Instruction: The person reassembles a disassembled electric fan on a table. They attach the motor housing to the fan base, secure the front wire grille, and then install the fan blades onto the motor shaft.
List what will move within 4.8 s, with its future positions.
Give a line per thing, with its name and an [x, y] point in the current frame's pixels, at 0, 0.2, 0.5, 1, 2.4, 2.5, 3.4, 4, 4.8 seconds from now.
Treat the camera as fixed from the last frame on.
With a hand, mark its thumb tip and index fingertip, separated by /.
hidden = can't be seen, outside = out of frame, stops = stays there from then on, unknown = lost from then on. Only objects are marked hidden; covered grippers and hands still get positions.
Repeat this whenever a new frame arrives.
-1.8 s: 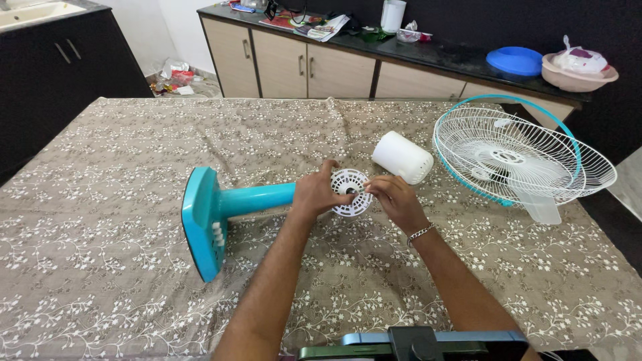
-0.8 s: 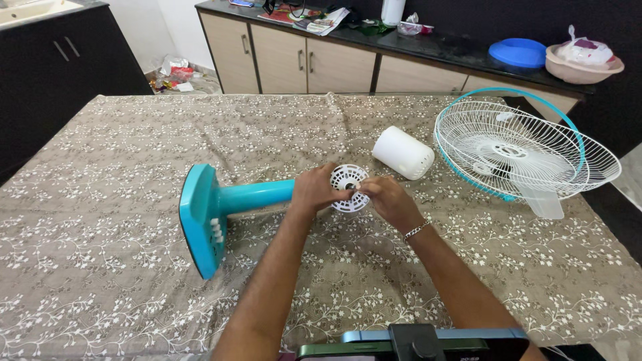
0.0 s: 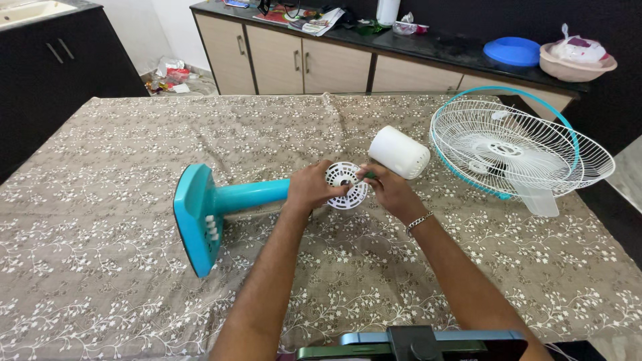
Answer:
green screwdriver: [365, 176] [362, 177] [364, 176] [361, 178] [434, 182] [432, 187] [451, 203] [437, 195] [440, 187]
right hand: [367, 180]/[364, 164] [361, 185]/[361, 174] [359, 185]/[365, 169] [362, 184]/[357, 165] [422, 185]/[428, 185] [420, 190]/[423, 187] [445, 201]/[445, 195] [422, 201]/[433, 201] [434, 190]/[439, 193]

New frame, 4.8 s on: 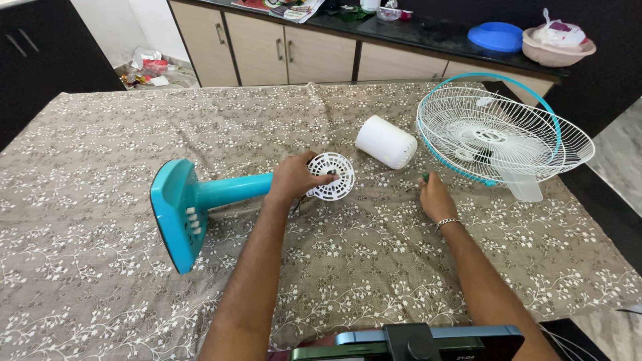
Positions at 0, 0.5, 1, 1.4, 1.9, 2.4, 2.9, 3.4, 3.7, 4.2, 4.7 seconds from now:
green screwdriver: [425, 178] [381, 176] [350, 178] [344, 183] [347, 185] [351, 186] [372, 169] [369, 197] [373, 198] [383, 202] [383, 202]
left hand: [336, 182]/[317, 161] [336, 183]/[316, 161] [334, 184]/[317, 159] [331, 187]/[318, 157] [329, 197]/[319, 157] [312, 206]/[312, 161] stops
right hand: [420, 181]/[425, 185] [368, 181]/[368, 175] [341, 180]/[337, 169] [338, 182]/[334, 175] [342, 186]/[336, 181] [339, 186]/[336, 180] [364, 171]/[364, 178] [371, 185]/[380, 185] [360, 173]/[352, 160] [327, 180]/[327, 173] [319, 190]/[322, 184]

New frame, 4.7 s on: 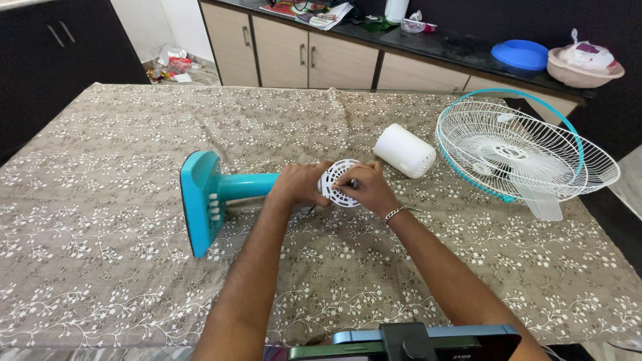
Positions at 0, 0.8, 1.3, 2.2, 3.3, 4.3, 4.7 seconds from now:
green screwdriver: [406, 208] [406, 208] [406, 208] [406, 208] [396, 160] [355, 174] [353, 173]
right hand: [337, 192]/[340, 186] [340, 194]/[343, 188] [341, 195]/[341, 189] [383, 195]/[394, 192] [395, 162]/[399, 156] [350, 179]/[358, 166] [346, 182]/[351, 164]

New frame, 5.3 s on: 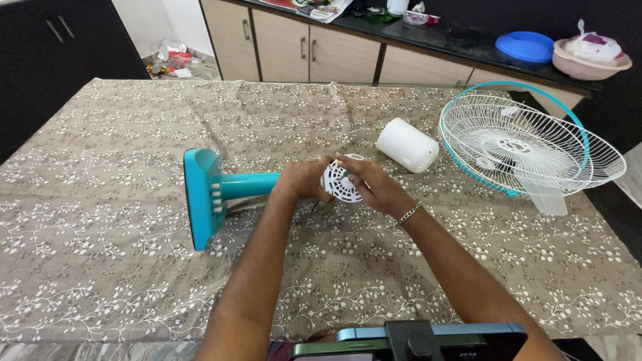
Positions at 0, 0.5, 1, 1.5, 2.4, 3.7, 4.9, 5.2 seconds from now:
right hand: [350, 181]/[340, 164] [354, 181]/[338, 168] [346, 187]/[340, 179] [347, 181]/[339, 170] [343, 184]/[333, 172] [349, 181]/[342, 169] [345, 183]/[349, 172] [343, 185]/[347, 170]

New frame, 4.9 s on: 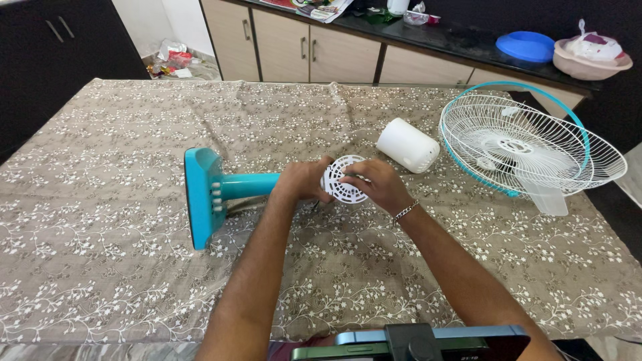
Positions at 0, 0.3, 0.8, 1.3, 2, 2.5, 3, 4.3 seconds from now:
green screwdriver: [347, 173] [348, 173] [346, 174] [347, 174] [346, 173] [346, 172] [344, 174] [430, 148]
right hand: [346, 183]/[350, 172] [344, 185]/[348, 170] [345, 186]/[338, 173] [343, 185]/[338, 173] [349, 180]/[339, 167] [351, 176]/[341, 161] [347, 182]/[335, 171] [422, 139]/[426, 131]

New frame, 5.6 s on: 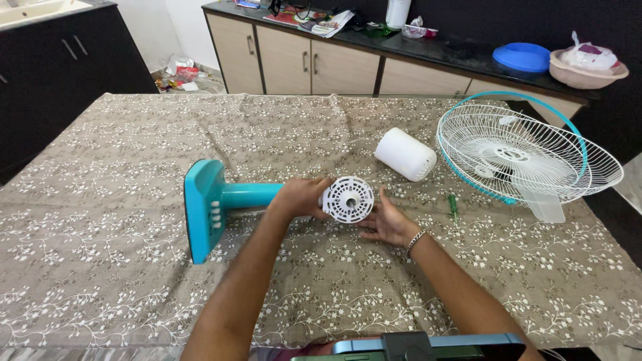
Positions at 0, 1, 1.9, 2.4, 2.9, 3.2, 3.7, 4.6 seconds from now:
teal fan stand with motor: [256, 197] [257, 206] [264, 178] [274, 165] [260, 164] [259, 165] [259, 165] [266, 166]
left hand: [330, 221]/[333, 180] [270, 216]/[271, 219] [318, 191]/[302, 191] [328, 181]/[318, 179] [311, 179]/[301, 173] [311, 178]/[301, 175] [309, 186]/[294, 194] [336, 188]/[300, 193]
right hand: [383, 186]/[355, 205] [363, 196]/[355, 199] [365, 202]/[385, 189] [366, 200]/[385, 192] [376, 196]/[383, 187] [402, 177]/[434, 143] [405, 163]/[446, 149] [436, 174]/[410, 167]

